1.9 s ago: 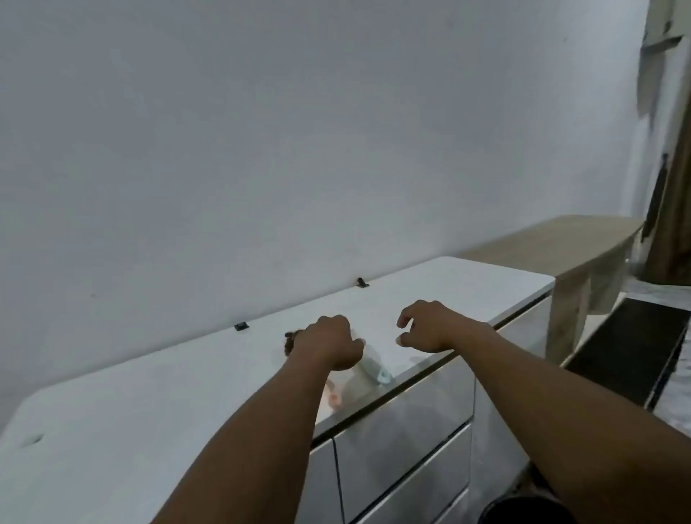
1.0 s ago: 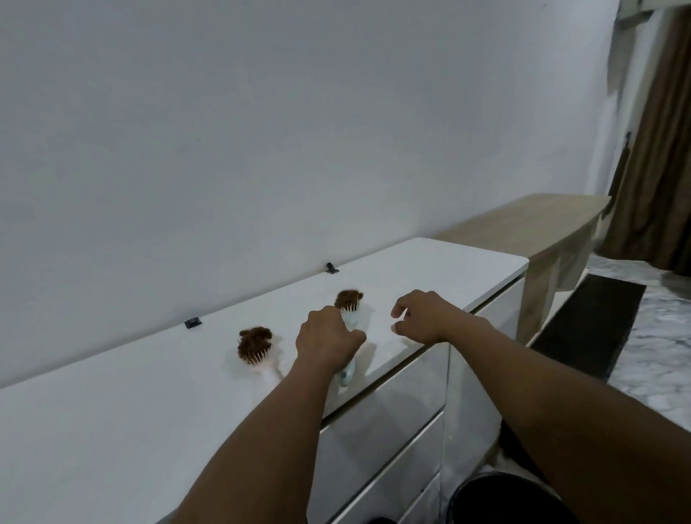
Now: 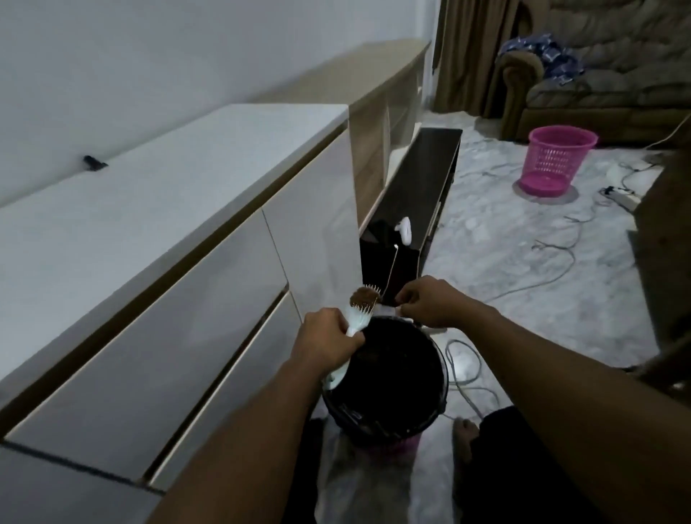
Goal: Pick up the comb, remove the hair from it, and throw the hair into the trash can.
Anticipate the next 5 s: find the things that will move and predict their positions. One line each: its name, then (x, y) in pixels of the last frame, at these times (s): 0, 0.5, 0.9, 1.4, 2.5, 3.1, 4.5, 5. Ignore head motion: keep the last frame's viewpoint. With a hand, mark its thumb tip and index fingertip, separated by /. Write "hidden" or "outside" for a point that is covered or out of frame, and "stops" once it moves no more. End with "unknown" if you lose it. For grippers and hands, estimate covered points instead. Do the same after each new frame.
mint green hairbrush: (352, 333) (363, 387) (374, 388) (375, 377) (380, 370) (378, 363) (373, 361) (372, 360)
clump of brown hair: (365, 296) (373, 357) (382, 355) (381, 347) (391, 343) (391, 339) (386, 334) (388, 333)
left hand: (364, 333)/(349, 334) (369, 384)/(359, 383) (379, 384)/(370, 379) (381, 359)/(371, 377) (386, 357)/(377, 363) (384, 353)/(373, 358) (378, 349)/(370, 358) (377, 349)/(368, 357)
right hand: (398, 311)/(398, 308) (385, 363)/(393, 360) (383, 355)/(390, 354) (390, 345)/(391, 349) (389, 335)/(392, 339) (393, 332)/(393, 336) (377, 338)/(381, 333) (379, 336)/(383, 335)

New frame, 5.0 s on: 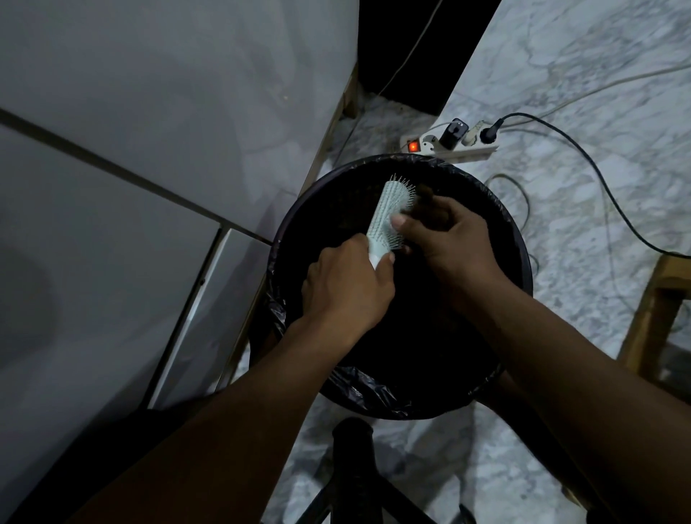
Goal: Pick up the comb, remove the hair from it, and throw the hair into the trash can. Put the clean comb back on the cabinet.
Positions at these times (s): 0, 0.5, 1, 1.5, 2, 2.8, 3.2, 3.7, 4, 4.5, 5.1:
mint green hairbrush: (376, 255) (356, 257) (375, 261) (387, 271) (388, 273) (380, 278) (379, 273) (378, 274) (357, 279) hidden hidden
clump of brown hair: (422, 206) (456, 204) hidden hidden hidden hidden hidden hidden hidden hidden hidden
left hand: (394, 248)/(372, 261) (372, 248)/(350, 258) (394, 258)/(373, 271) (410, 267)/(390, 289) (407, 272)/(387, 291) (399, 279)/(378, 289) (399, 277)/(381, 286) (396, 280)/(377, 290) (382, 292)/(347, 298) unknown
right hand: (400, 214)/(408, 206) (434, 211)/(435, 209) (404, 216)/(419, 215) (431, 199)/(422, 217) (442, 205)/(432, 221) (401, 229)/(417, 233) (439, 205)/(425, 222) (446, 215)/(430, 231) (427, 275)/(436, 223) unknown

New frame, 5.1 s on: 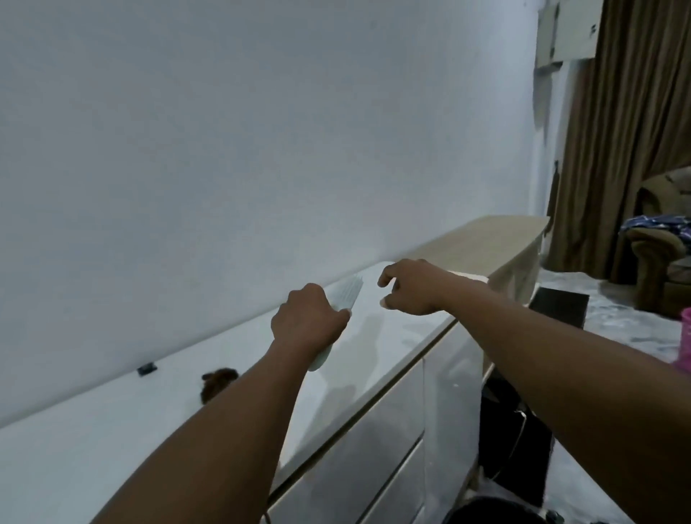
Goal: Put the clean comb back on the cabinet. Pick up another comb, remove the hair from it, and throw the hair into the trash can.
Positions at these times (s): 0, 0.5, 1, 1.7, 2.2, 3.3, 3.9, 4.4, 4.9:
mint green hairbrush: (335, 319) (296, 363) (291, 376) (285, 381) (285, 381) (285, 381) hidden hidden hidden
pale pink hairbrush: hidden (195, 406) (195, 406) (165, 474) (146, 435) (533, 441) (503, 522) outside outside
clump of brown hair: (218, 382) (218, 382) (218, 382) (219, 378) (228, 338) (523, 395) (512, 513) outside outside
left hand: (347, 310)/(323, 310) (294, 359)/(280, 354) (283, 349)/(263, 349) (234, 415)/(207, 411) (236, 375)/(211, 390) (524, 443)/(504, 445) outside outside outside
right hand: (381, 298)/(379, 283) (317, 353)/(313, 339) (314, 355)/(310, 340) (258, 383)/(254, 365) (264, 359)/(263, 338) (531, 393)/(544, 392) (527, 515)/(531, 520) (519, 521)/(526, 519) (521, 521)/outside

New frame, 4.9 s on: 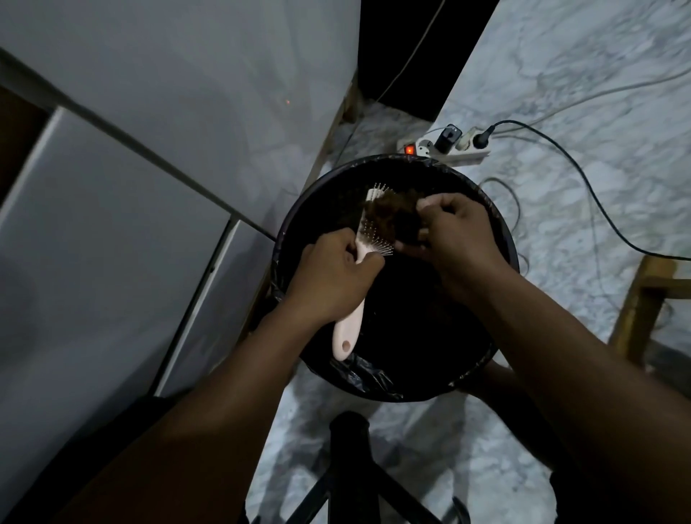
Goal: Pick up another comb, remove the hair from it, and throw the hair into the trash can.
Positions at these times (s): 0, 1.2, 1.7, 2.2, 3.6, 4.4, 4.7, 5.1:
pale pink hairbrush: (362, 268) (372, 263) (370, 260) (358, 256) (387, 267) (379, 267) (379, 260) (380, 253)
clump of brown hair: (393, 214) (415, 211) (422, 211) hidden hidden hidden hidden hidden
left hand: (376, 251)/(359, 266) (385, 251)/(361, 262) (383, 249)/(361, 261) (367, 242)/(351, 256) (397, 260)/(374, 267) (395, 259)/(373, 269) (390, 253)/(373, 263) (392, 239)/(376, 253)
right hand: (417, 196)/(417, 207) (403, 205)/(406, 203) (403, 211)/(408, 206) (404, 225)/(420, 207) (432, 178)/(436, 200) (410, 204)/(414, 214) (432, 176)/(419, 227) (417, 185)/(416, 216)

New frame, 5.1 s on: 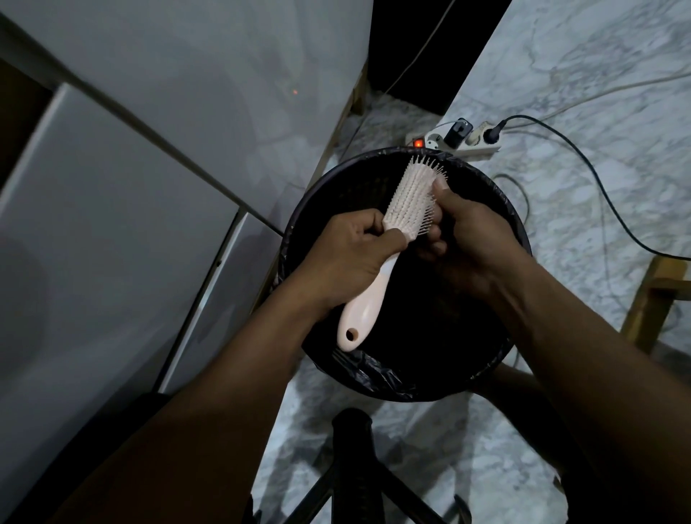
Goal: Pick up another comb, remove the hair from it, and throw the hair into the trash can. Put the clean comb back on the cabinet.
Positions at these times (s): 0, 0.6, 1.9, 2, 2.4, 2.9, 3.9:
pale pink hairbrush: (391, 250) (390, 244) (390, 261) (389, 259) (369, 265) (357, 273) hidden
left hand: (406, 235)/(388, 249) (399, 230)/(396, 240) (400, 253)/(384, 262) (400, 250)/(383, 261) (398, 263)/(361, 272) (407, 259)/(351, 273) unknown
right hand: (433, 180)/(431, 212) (434, 177)/(439, 208) (424, 197)/(431, 213) (430, 193)/(434, 208) (439, 201)/(442, 237) (528, 191)/(537, 178) unknown

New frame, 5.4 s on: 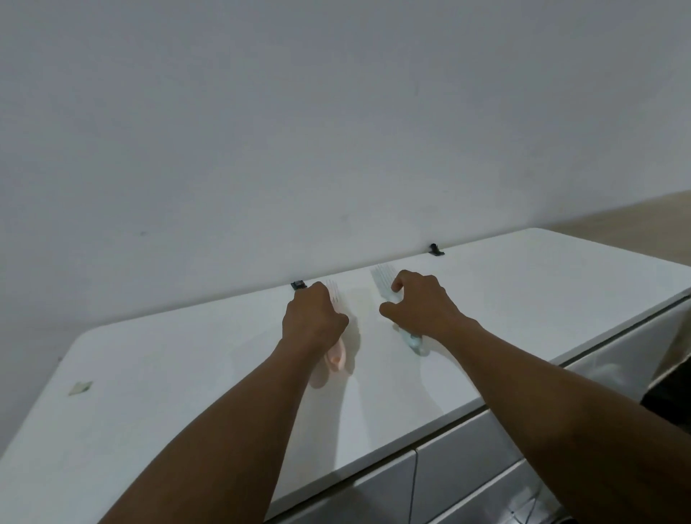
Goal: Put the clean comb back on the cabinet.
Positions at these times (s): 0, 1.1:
mint green hairbrush: (398, 310) (371, 322)
pale pink hairbrush: (336, 326) (330, 340)
left hand: (337, 316)/(326, 309) (336, 286)/(317, 282)
right hand: (385, 304)/(397, 292) (377, 309)/(381, 293)

